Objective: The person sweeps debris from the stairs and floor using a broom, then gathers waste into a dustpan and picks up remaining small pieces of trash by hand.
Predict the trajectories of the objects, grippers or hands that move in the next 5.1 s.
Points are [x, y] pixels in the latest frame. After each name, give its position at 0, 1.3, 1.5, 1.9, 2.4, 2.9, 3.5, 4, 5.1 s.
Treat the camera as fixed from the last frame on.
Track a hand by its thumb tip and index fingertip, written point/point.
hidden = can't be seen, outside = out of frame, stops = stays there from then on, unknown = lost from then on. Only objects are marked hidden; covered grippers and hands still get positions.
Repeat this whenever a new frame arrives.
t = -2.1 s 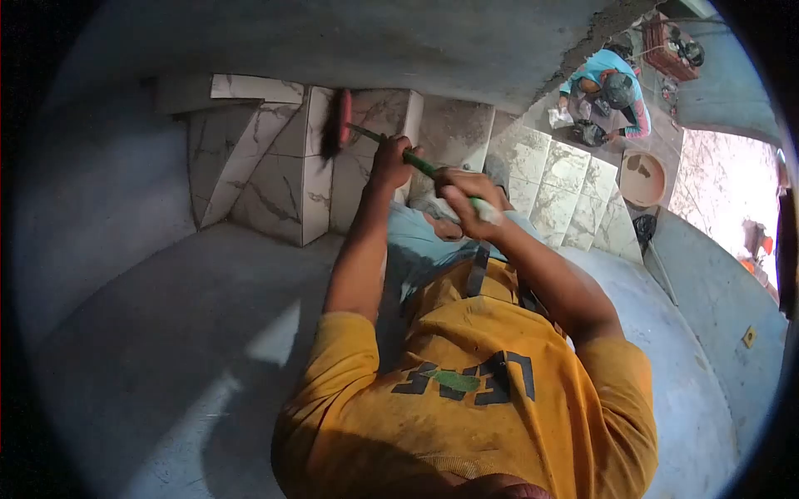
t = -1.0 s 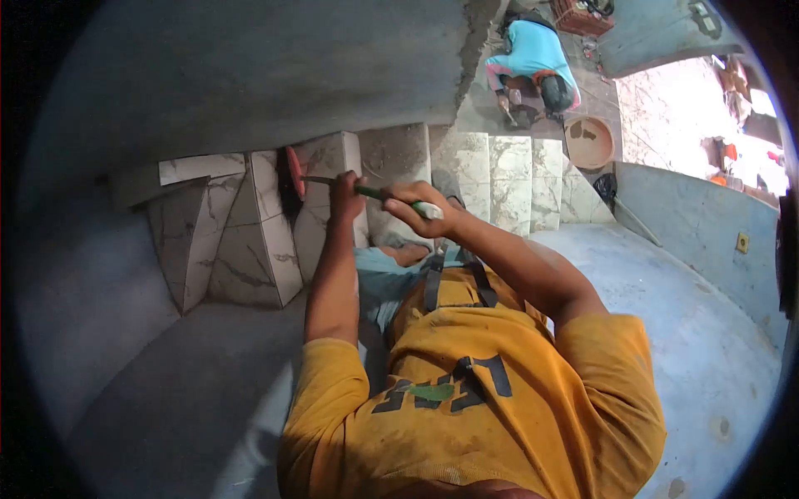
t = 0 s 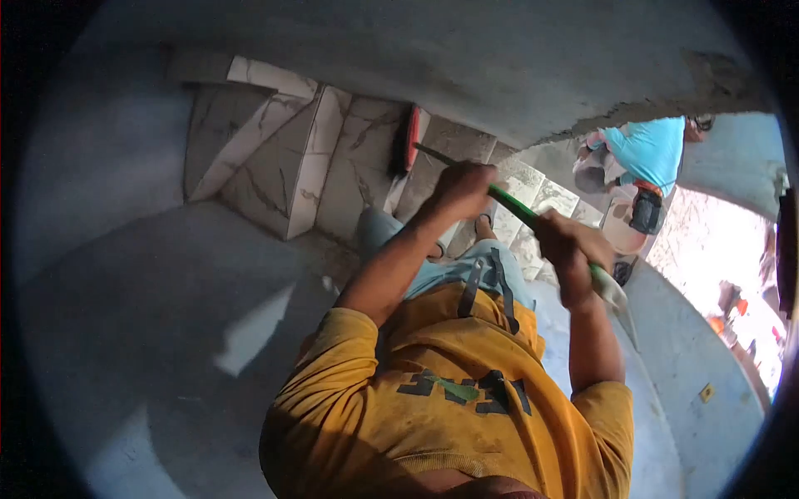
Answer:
broom with green handle and red head: [484, 187] [393, 237] [398, 247] [403, 240] [392, 251] [419, 201] [416, 209] [471, 199] [517, 212]
left hand: [502, 189]/[486, 184] [417, 212]/[414, 212] [418, 229]/[414, 234] [424, 219]/[421, 224] [410, 230]/[410, 236] [461, 175]/[452, 176] [438, 195]/[432, 187] [486, 189]/[483, 187] [522, 199]/[526, 195]
right hand: [558, 236]/[549, 249] [368, 251]/[388, 255] [394, 243]/[402, 244] [403, 257]/[404, 257] [388, 255]/[390, 262] [392, 241]/[408, 233] [429, 262]/[445, 258] [499, 224]/[496, 235] [578, 247]/[569, 252]

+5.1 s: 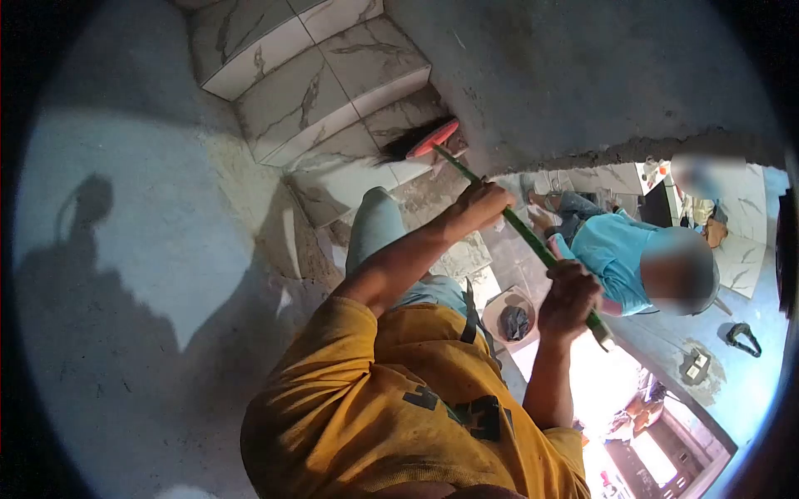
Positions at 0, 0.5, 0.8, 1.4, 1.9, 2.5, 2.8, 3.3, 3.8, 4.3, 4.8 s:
broom with green handle and red head: [503, 210] [496, 227] [472, 184] [509, 191] [521, 181] [524, 199] [508, 164] [537, 241] [479, 261] [408, 244] [447, 267]
left hand: [497, 207]/[505, 206] [496, 213]/[495, 203] [469, 163]/[464, 161] [502, 189]/[496, 185] [498, 185]/[500, 183] [503, 202]/[501, 199] [493, 159]/[494, 156] [512, 238]/[511, 233] [475, 261]/[467, 255] [414, 242]/[411, 240] [455, 259]/[454, 259]
right hand: [596, 287]/[570, 289] [631, 414]/[607, 375] [610, 309]/[581, 310] [645, 326]/[624, 325] [661, 288]/[643, 300] [651, 294]/[633, 305] [617, 244]/[607, 257] [656, 360]/[640, 364] [651, 241]/[630, 263] [447, 197]/[454, 216] [557, 264]/[548, 285]

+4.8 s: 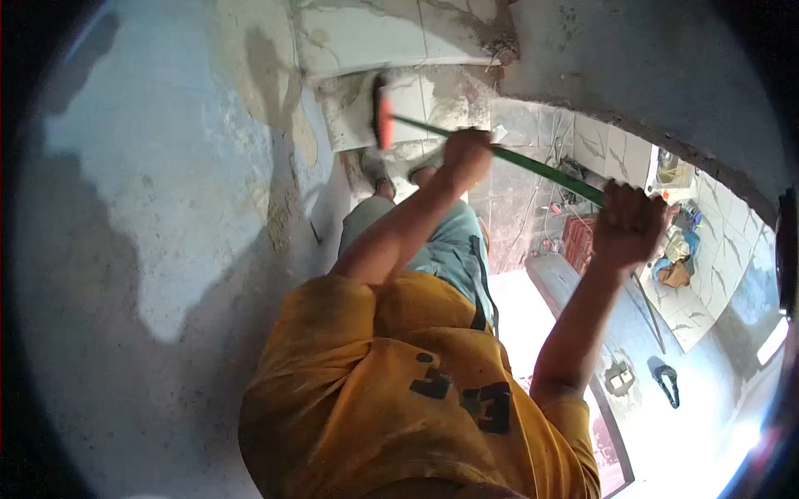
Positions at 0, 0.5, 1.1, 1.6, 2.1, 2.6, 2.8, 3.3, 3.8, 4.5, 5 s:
broom with green handle and red head: [494, 150] [525, 112] [600, 183] [600, 71] outside outside outside [519, 29] outside outside [383, 49]
small flat gray shard: hidden hidden hidden hidden hidden [480, 82] [475, 83] [487, 102] [487, 122] [487, 147] [521, 233]
left hand: [486, 150]/[484, 150] [510, 103]/[503, 107] [564, 178]/[561, 177] [576, 79]/[573, 71] outside outside outside outside outside outside [358, 34]/[370, 35]
right hand: [667, 207]/[641, 226] [647, 129]/[638, 150] [716, 314]/[702, 313] [684, 240]/[659, 231] [546, 141]/[550, 126] [477, 98]/[490, 92] [469, 94]/[482, 87] [482, 109]/[489, 102] [490, 47]/[495, 36] [485, 161]/[486, 142] [515, 238]/[520, 239]

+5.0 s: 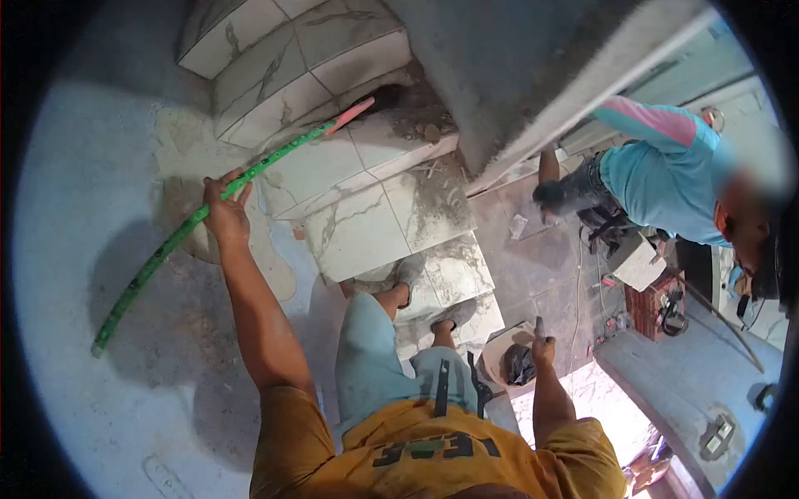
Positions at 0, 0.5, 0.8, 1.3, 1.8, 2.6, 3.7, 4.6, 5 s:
broom with green handle and red head: [237, 183] [282, 215] [289, 216] [302, 216] [321, 207] [355, 229] [572, 369] [531, 270] [463, 128]
small flat gray shard: [539, 329] [510, 317] [733, 273] hidden hidden hidden hidden hidden hidden
left hand: [205, 181]/[223, 176] [264, 205]/[279, 193] [271, 210]/[283, 198] [287, 208]/[296, 197] [314, 198]/[310, 189] [336, 239]/[345, 229] [586, 387]/[575, 376] [554, 383]/[554, 380] [529, 376]/[523, 376]
right hand: [534, 338]/[543, 336] [514, 323]/[511, 326] [730, 284]/[733, 304] [544, 389]/[542, 386] [560, 405]/[566, 404] [639, 236]/[640, 228] [563, 358]/[545, 363] [527, 275]/[522, 272] [432, 156]/[431, 147]

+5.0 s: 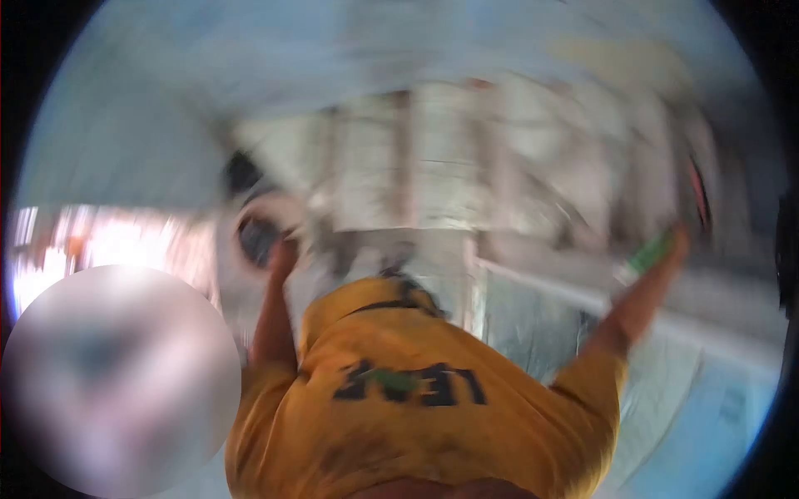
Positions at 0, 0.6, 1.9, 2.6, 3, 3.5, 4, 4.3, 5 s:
broom with green handle and red head: [668, 241] [555, 198] [294, 198] [292, 197] [285, 158] [286, 201] [294, 197] [313, 175] [389, 160]
broken pink plastic basin with black bag inside: [268, 231] [268, 231] [257, 245] [281, 237] [285, 236] [285, 237] [282, 240] [280, 249] [312, 271]
left hand: [295, 245]/[296, 236] [294, 308]/[289, 308] [239, 268]/[240, 269] [269, 268]/[269, 269] [276, 270]/[275, 271] [276, 271]/[275, 271] [274, 278]/[274, 277] [271, 294]/[271, 293] [307, 319]/[305, 318]
right hand: [659, 212]/[657, 215] [547, 203]/[546, 209] [293, 202]/[297, 196] [289, 198]/[298, 196] [281, 164]/[293, 159] [285, 203]/[292, 199] [295, 200]/[298, 194] [312, 191]/[319, 177] [388, 164]/[391, 157]

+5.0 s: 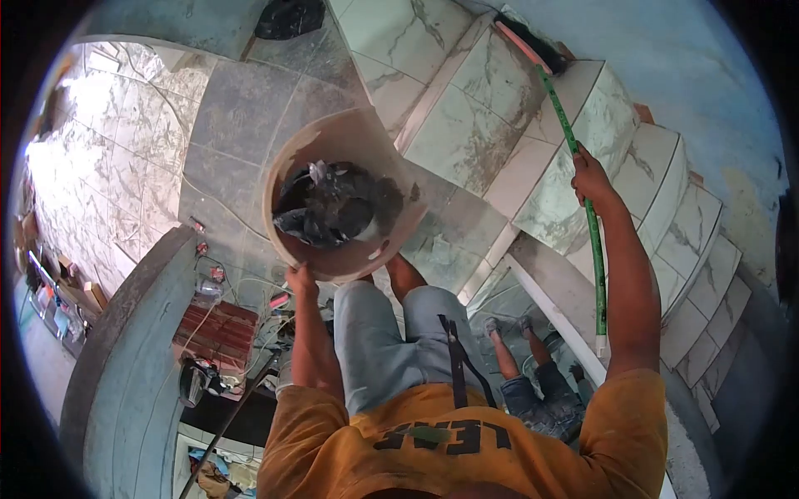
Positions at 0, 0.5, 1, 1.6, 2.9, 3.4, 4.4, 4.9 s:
broom with green handle and red head: [576, 150] [512, 275] [566, 168] [590, 211] [655, 238] [635, 235] [619, 257] [558, 401]
broken pink plastic basin with black bag inside: [342, 196] [378, 232] [375, 236] [373, 244] [480, 299] [464, 257] [465, 241] [505, 328]
left hand: [306, 261]/[303, 256] [372, 295]/[366, 288] [364, 294]/[359, 287] [357, 297]/[349, 287] [420, 328]/[413, 320] [434, 311]/[433, 306] [446, 285]/[434, 281] [354, 327]/[337, 314]
right hand: [576, 157]/[575, 145] [520, 299]/[522, 286] [566, 184]/[561, 181] [589, 230]/[588, 214] [655, 245]/[657, 230] [634, 240]/[638, 232] [617, 268]/[623, 258] [555, 419]/[560, 403]

